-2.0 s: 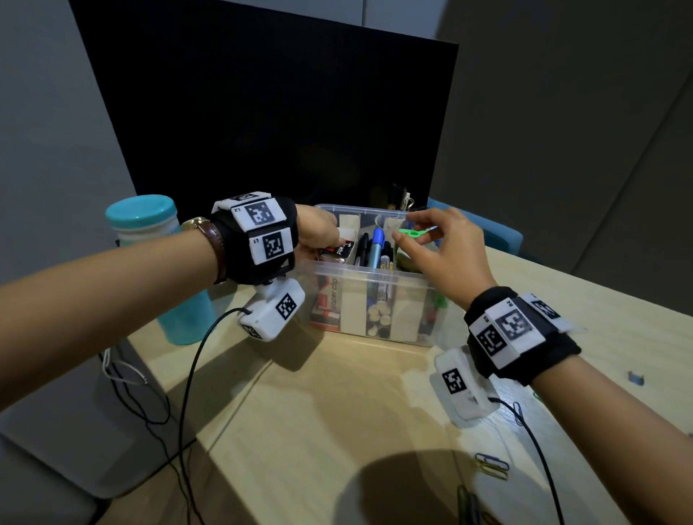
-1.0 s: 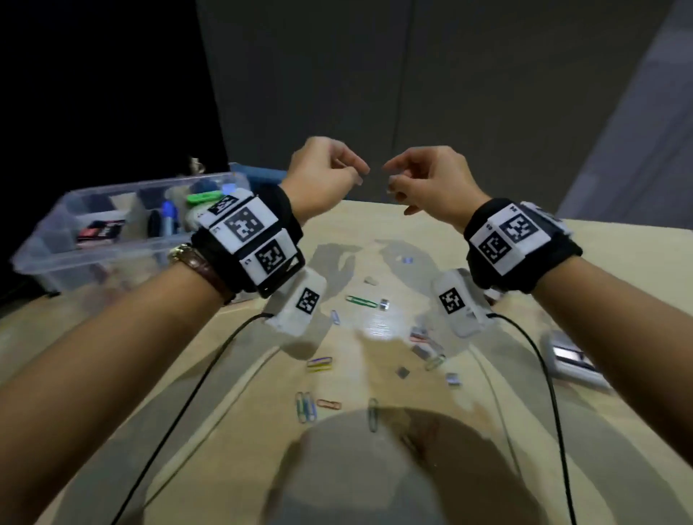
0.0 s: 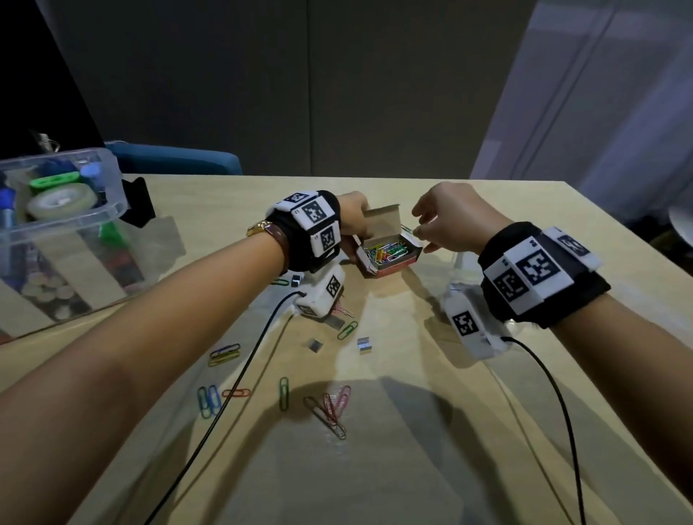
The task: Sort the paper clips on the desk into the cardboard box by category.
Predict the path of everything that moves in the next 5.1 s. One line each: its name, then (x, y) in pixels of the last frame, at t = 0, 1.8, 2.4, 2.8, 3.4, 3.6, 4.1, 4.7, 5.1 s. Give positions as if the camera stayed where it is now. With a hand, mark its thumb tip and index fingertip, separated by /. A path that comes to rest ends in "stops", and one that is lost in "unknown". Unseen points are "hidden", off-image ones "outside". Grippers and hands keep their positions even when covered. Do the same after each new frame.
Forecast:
small red cardboard paper clip box: (387, 251) (273, 201) (232, 221) (237, 235) (249, 256) (252, 256) (253, 252) (251, 250) (241, 244)
pink paper clip: hidden hidden (336, 293) (330, 293) (320, 293) (306, 263) (247, 242) hidden hidden
red paper clip: hidden hidden (333, 313) (333, 313) (333, 313) (333, 313) (333, 313) (329, 315) (316, 325)
left hand: (368, 237)/(365, 234) (251, 200)/(261, 194) (210, 212)/(220, 207) (215, 225)/(224, 221) (228, 247)/(232, 247) (233, 246)/(237, 244) (234, 243)/(240, 241) (229, 237)/(235, 238) (218, 230)/(226, 230)
right hand: (419, 229)/(415, 212) (307, 173)/(300, 191) unknown

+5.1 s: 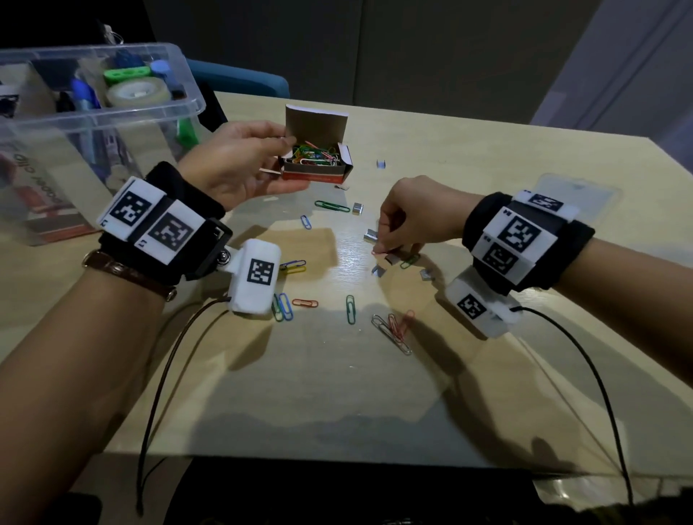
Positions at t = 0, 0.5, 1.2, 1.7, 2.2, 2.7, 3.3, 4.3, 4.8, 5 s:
small red cardboard paper clip box: (316, 157) (297, 135) (287, 128) (287, 134) (297, 153) (288, 139) (292, 139) (290, 142) (290, 145) (290, 149)
long green paper clip: (331, 206) (331, 206) (330, 205) (323, 217) (301, 143) hidden hidden hidden hidden hidden
small light blue paper clip: (305, 222) (305, 222) (305, 222) (305, 222) (305, 222) (305, 222) (294, 225) (261, 290) stops
yellow paper clip: (293, 268) (293, 268) (293, 268) (293, 268) (293, 268) (293, 268) (293, 268) (306, 283) hidden hidden
dark blue paper clip: (293, 263) (293, 263) (293, 263) (293, 263) (293, 263) (293, 263) (293, 263) (298, 273) (279, 307) (285, 314)
green paper clip: (276, 308) (276, 308) (276, 308) (276, 308) (276, 308) (276, 308) (276, 308) (276, 308) (290, 326) (295, 331)
left hand: (294, 139)/(304, 139) (271, 113)/(286, 111) (261, 108)/(275, 104) (261, 113)/(273, 113) (276, 136)/(281, 135) (264, 126)/(273, 126) (263, 124)/(274, 125) (260, 127)/(270, 129) (259, 129)/(269, 129) (259, 133)/(270, 134)
right hand: (370, 249)/(387, 244) (375, 249)/(383, 246) (345, 209)/(340, 197) (326, 213)/(333, 211) (329, 139)/(314, 137) (295, 107)/(315, 119) (295, 235)/(303, 230) (276, 317)/(299, 253) (295, 301)/(281, 302) (310, 298)/(300, 295)

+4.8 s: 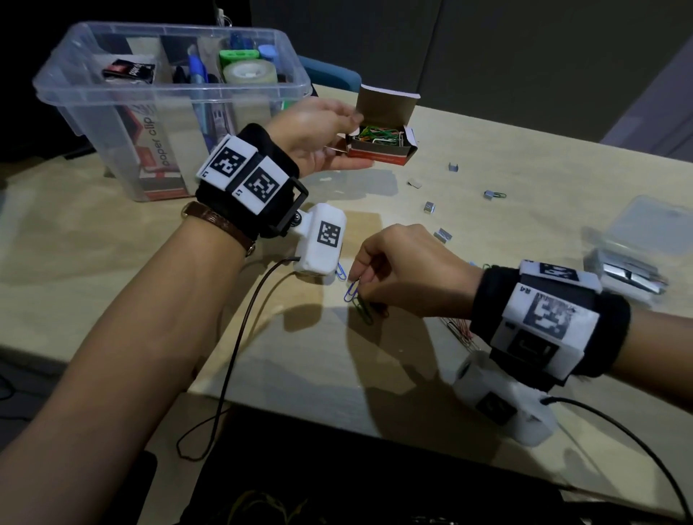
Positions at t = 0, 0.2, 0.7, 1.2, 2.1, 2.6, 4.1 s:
small red cardboard paper clip box: (382, 137) (381, 141) (402, 155) (415, 157) (422, 171) (406, 169) (407, 154)
small light green paper clip: (487, 273) (487, 273) (487, 273) (487, 273) (494, 197) hidden hidden
left hand: (357, 119)/(365, 120) (356, 122)/(364, 124) (379, 139)/(388, 140) (392, 141)/(402, 142) (402, 152)/(414, 155) (387, 157)/(398, 157) (388, 138)/(395, 140)
right hand: (369, 287)/(356, 286) (384, 286)/(375, 282) (407, 115)/(401, 111) (440, 97)/(434, 94) (489, 198)/(499, 201) (517, 155)/(515, 155) (433, 177)/(431, 164)

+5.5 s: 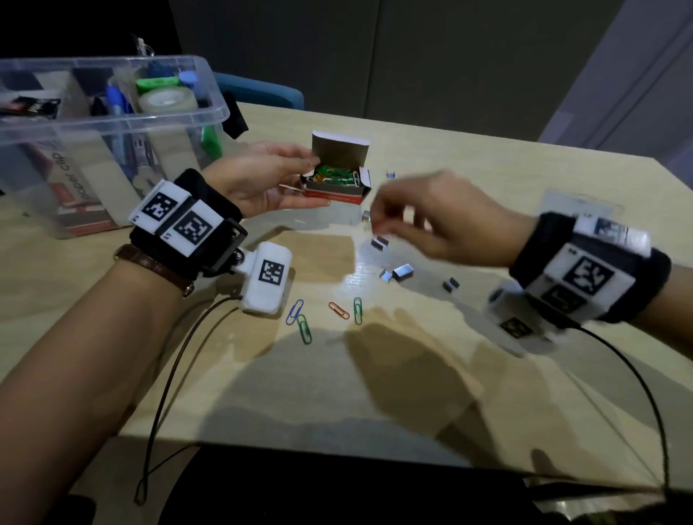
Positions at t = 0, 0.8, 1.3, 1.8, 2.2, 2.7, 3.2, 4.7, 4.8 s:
small red cardboard paper clip box: (336, 178) (338, 163) (318, 145) (320, 146) (324, 155) (327, 162) (335, 168) (218, 164) (204, 170)
dark blue paper clip: (295, 312) (295, 312) (293, 310) (349, 287) (370, 286) hidden hidden hidden hidden
green paper clip: (304, 329) (304, 329) (304, 329) (364, 299) (361, 304) (359, 301) (310, 137) hidden hidden
orange-red paper clip: (339, 311) (339, 311) (339, 311) (372, 295) (369, 299) hidden hidden hidden hidden
green paper clip: (358, 311) (358, 311) (358, 311) (383, 304) (372, 305) (367, 297) (316, 142) hidden hidden
left hand: (316, 163)/(323, 165) (315, 149)/(322, 152) (295, 131)/(300, 135) (296, 133)/(303, 136) (300, 142)/(309, 142) (303, 146)/(314, 150) (311, 154)/(323, 153) (189, 148)/(201, 147) (175, 154)/(188, 155)
right hand: (375, 221)/(379, 225) (340, 129)/(338, 129) (333, 294)/(281, 306) (382, 281)/(341, 269) (372, 303)/(350, 288) (368, 288)/(364, 291) (323, 140)/(323, 137) (296, 295)/(266, 268) (286, 303)/(259, 280)

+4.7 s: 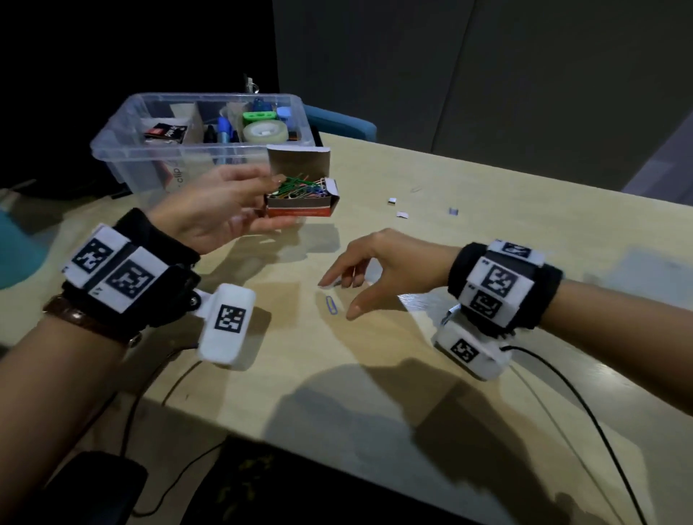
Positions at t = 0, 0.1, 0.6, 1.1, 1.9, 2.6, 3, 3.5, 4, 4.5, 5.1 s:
small red cardboard paper clip box: (301, 192) (289, 196) (291, 209) (347, 185) (373, 183) (403, 187) (403, 198) (408, 195) (407, 187) (408, 182) (411, 179)
white paper clip: hidden (415, 187) (415, 187) (416, 189) (416, 191) (421, 170) hidden hidden hidden hidden hidden
left hand: (280, 176)/(289, 176) (269, 181)/(278, 182) (269, 195)/(283, 198) (328, 172)/(337, 174) (356, 173)/(362, 176) (386, 177)/(391, 176) (388, 184)/(394, 186) (392, 181)/(398, 184) (397, 175)/(401, 171) (382, 158)/(401, 167) (389, 162)/(403, 155)
right hand: (350, 318)/(325, 288) (339, 323)/(318, 297) (338, 312)/(345, 301) (367, 151)/(370, 154) (414, 193)/(415, 187) (423, 161)/(437, 157) (405, 190)/(402, 187) (442, 185)/(422, 186) (437, 166)/(417, 163) (437, 164)/(419, 164) (444, 143)/(415, 155)

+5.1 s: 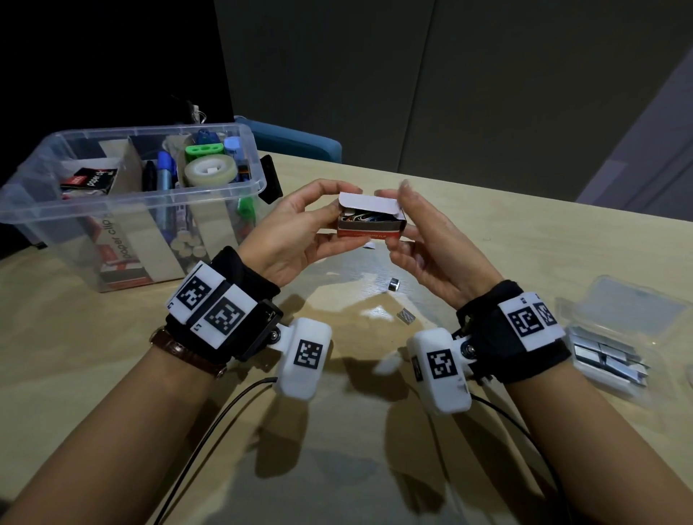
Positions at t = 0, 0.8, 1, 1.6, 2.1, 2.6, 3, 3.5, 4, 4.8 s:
small red cardboard paper clip box: (370, 219) (368, 208) (361, 210) (365, 208) (364, 210) (367, 229) (368, 228) (366, 229) (357, 231) (358, 232)
left hand: (345, 202)/(360, 193) (346, 179)/(385, 205) (333, 176)/(383, 188) (339, 177)/(393, 190) (336, 176)/(393, 193) (333, 192)/(391, 213) (333, 194)/(392, 213) (335, 193)/(390, 213) (330, 201)/(387, 216) (327, 202)/(384, 212)
right hand: (402, 182)/(373, 192) (391, 186)/(364, 180) (376, 186)/(354, 173) (371, 185)/(348, 162) (378, 199)/(349, 176) (360, 211)/(345, 195) (379, 213)/(354, 203) (372, 220)/(346, 203) (360, 226)/(337, 212) (347, 223)/(348, 212)

